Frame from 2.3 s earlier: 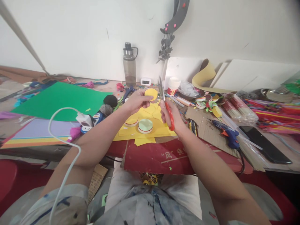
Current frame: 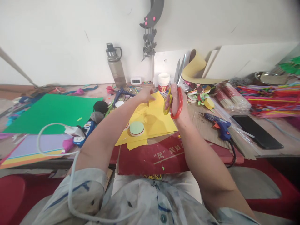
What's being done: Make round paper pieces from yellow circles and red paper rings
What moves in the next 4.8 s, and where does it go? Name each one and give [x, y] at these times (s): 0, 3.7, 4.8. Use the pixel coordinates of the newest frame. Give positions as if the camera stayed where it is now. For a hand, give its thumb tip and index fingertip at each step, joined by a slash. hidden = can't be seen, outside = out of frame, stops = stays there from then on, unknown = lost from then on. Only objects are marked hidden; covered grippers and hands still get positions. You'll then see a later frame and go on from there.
scissors with red and yellow handles: [176, 91] hidden [157, 105]
yellow paper square with traced circle: [156, 99] [140, 93] [137, 94]
left hand: [154, 100]/[153, 97] [141, 85]/[137, 86] [140, 86]/[137, 84]

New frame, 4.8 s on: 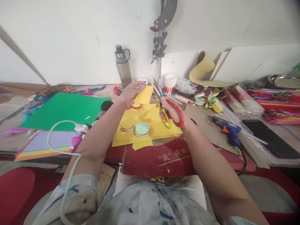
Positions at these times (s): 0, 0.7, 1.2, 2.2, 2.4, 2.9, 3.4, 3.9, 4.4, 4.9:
scissors with red and yellow handles: [164, 106] [169, 98] [168, 98] [165, 100] [164, 101] [163, 102] [164, 102] [163, 102] [166, 101] [165, 100]
yellow paper square with traced circle: [144, 95] [149, 94] [160, 97] [152, 82] [151, 83] [150, 85] [152, 87] [150, 87] [154, 84] [153, 86]
left hand: [147, 87]/[144, 85] [151, 86]/[148, 84] [161, 94]/[159, 92] [157, 79]/[154, 77] [156, 81]/[153, 79] [155, 81]/[152, 79] [158, 87]/[155, 83] [156, 86]/[153, 84] [155, 81]/[155, 78] [159, 86]/[157, 82]
right hand: [160, 95]/[158, 107] [159, 94]/[164, 99] unknown

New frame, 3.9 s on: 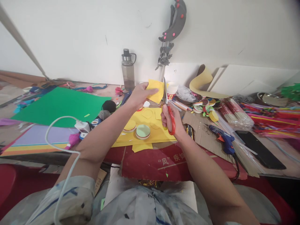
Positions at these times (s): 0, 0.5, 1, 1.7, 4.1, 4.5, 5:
scissors with red and yellow handles: [167, 107] [170, 106] [169, 105] [169, 106] [180, 98] [184, 96] [187, 96]
yellow paper square with traced circle: [155, 91] [159, 89] [158, 90] [157, 90] [169, 75] [175, 78] [180, 80]
left hand: [161, 91]/[158, 89] [161, 87]/[160, 83] [165, 91]/[162, 88] [164, 91]/[162, 87] [171, 76]/[171, 75] [176, 80]/[175, 81] [175, 79]/[176, 82]
right hand: [161, 103]/[163, 111] [164, 101]/[166, 110] [163, 102]/[164, 109] [162, 102]/[164, 110] [181, 98]/[166, 100] [189, 94]/[174, 104] [193, 93]/[175, 103]

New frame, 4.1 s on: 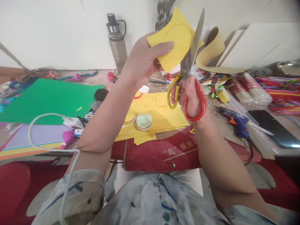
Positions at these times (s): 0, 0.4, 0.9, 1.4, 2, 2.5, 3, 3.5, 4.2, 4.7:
scissors with red and yellow handles: [188, 75] [194, 72] [199, 71] [192, 74] [185, 76] [183, 79] [184, 78] [184, 79] [183, 80] [180, 82]
yellow paper square with traced circle: [172, 41] [182, 45] [189, 48] [183, 47] [174, 43] [170, 51] [170, 53] [170, 54] [167, 55] [163, 54]
left hand: [175, 42]/[176, 40] [182, 48]/[182, 49] [182, 48]/[183, 51] [178, 46]/[178, 49] [177, 43]/[176, 37] [182, 45]/[173, 43] [182, 50]/[173, 44] [180, 52]/[173, 46] [177, 53]/[171, 48] [172, 53]/[169, 47]
right hand: [190, 75]/[169, 81] [204, 67]/[180, 85] [208, 64]/[180, 83] unknown

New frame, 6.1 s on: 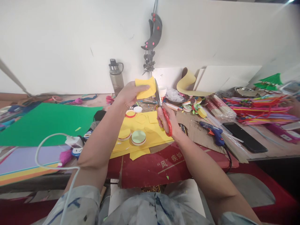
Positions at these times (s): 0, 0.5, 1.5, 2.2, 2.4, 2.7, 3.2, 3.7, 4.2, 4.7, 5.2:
yellow paper square with traced circle: [146, 88] [150, 86] [152, 88] [150, 85] [151, 86] [153, 88] [151, 86] [152, 85] [152, 87] stops
left hand: [152, 86]/[151, 85] [158, 88]/[154, 83] [159, 91]/[157, 85] [157, 89]/[153, 83] [158, 90]/[155, 85] [159, 92]/[157, 86] [157, 90]/[153, 85] [158, 89]/[153, 85] [158, 91]/[154, 86] stops
right hand: [156, 107]/[158, 114] [159, 104]/[159, 112] [162, 103]/[161, 111] [159, 104]/[159, 111] [161, 103]/[159, 111] [161, 102]/[161, 111] [159, 103]/[160, 111] [160, 103]/[160, 110] [161, 103]/[161, 111] [161, 103]/[160, 111] [159, 103]/[160, 111]

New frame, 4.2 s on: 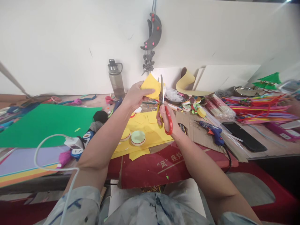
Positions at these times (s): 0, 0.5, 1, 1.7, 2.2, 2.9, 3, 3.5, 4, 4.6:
left hand: [157, 91]/[153, 86] [158, 91]/[154, 86] [156, 92]/[151, 87] [158, 83]/[153, 85] [160, 83]/[154, 86] [161, 83]/[155, 86] [160, 84]/[154, 86] [158, 84]/[153, 85] [158, 87]/[155, 87] [158, 86]/[156, 87]

